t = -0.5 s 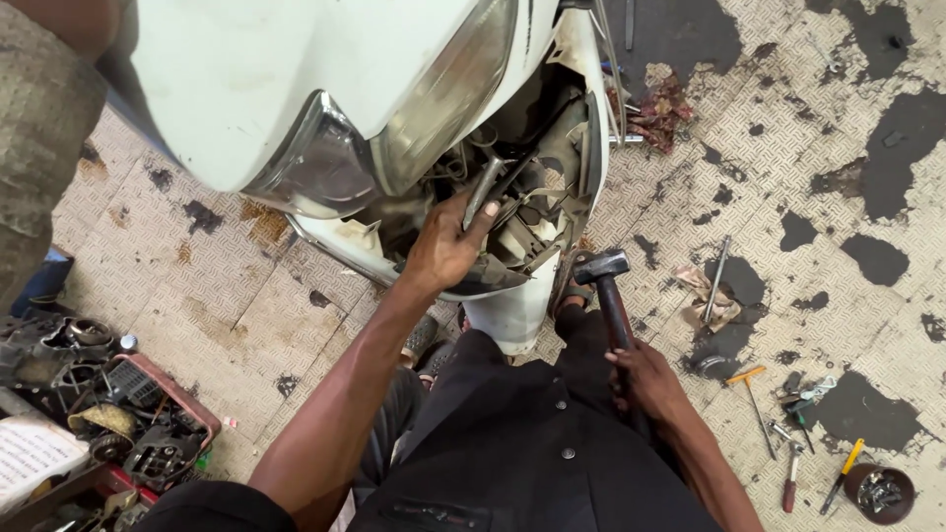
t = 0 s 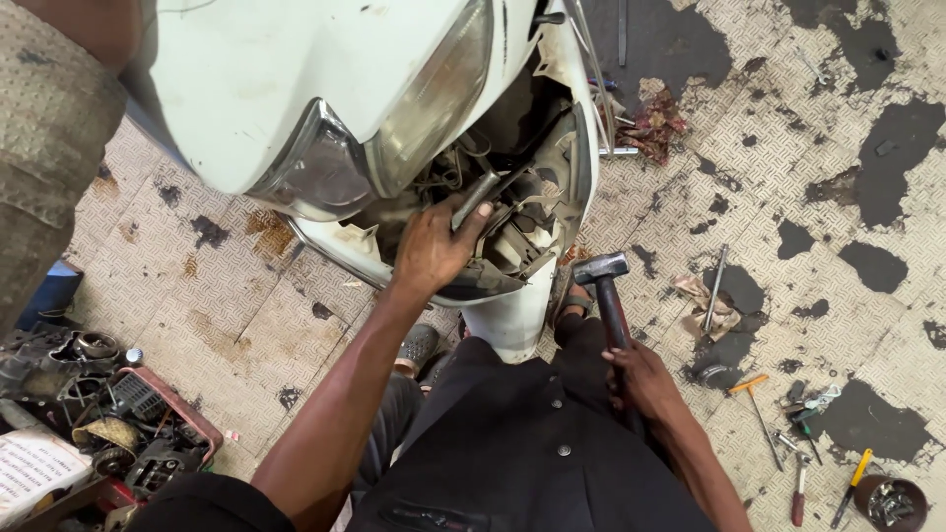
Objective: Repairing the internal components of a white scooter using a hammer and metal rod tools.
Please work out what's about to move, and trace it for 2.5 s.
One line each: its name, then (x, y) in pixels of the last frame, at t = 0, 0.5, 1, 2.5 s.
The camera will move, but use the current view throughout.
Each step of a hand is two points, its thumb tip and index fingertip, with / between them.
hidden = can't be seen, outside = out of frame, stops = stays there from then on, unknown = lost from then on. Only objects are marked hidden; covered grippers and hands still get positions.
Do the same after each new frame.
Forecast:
hammer with dark handle: (615, 321) (634, 314) (668, 315) (609, 276)
metal rod tool: (471, 202) (457, 182) (452, 171) (457, 182)
left hand: (483, 207)/(459, 198) (462, 201)/(449, 191) (462, 194)/(438, 200) (462, 191)/(446, 187)
right hand: (619, 352)/(613, 346) (633, 346)/(633, 345) (670, 344)/(672, 347) (608, 305)/(602, 305)

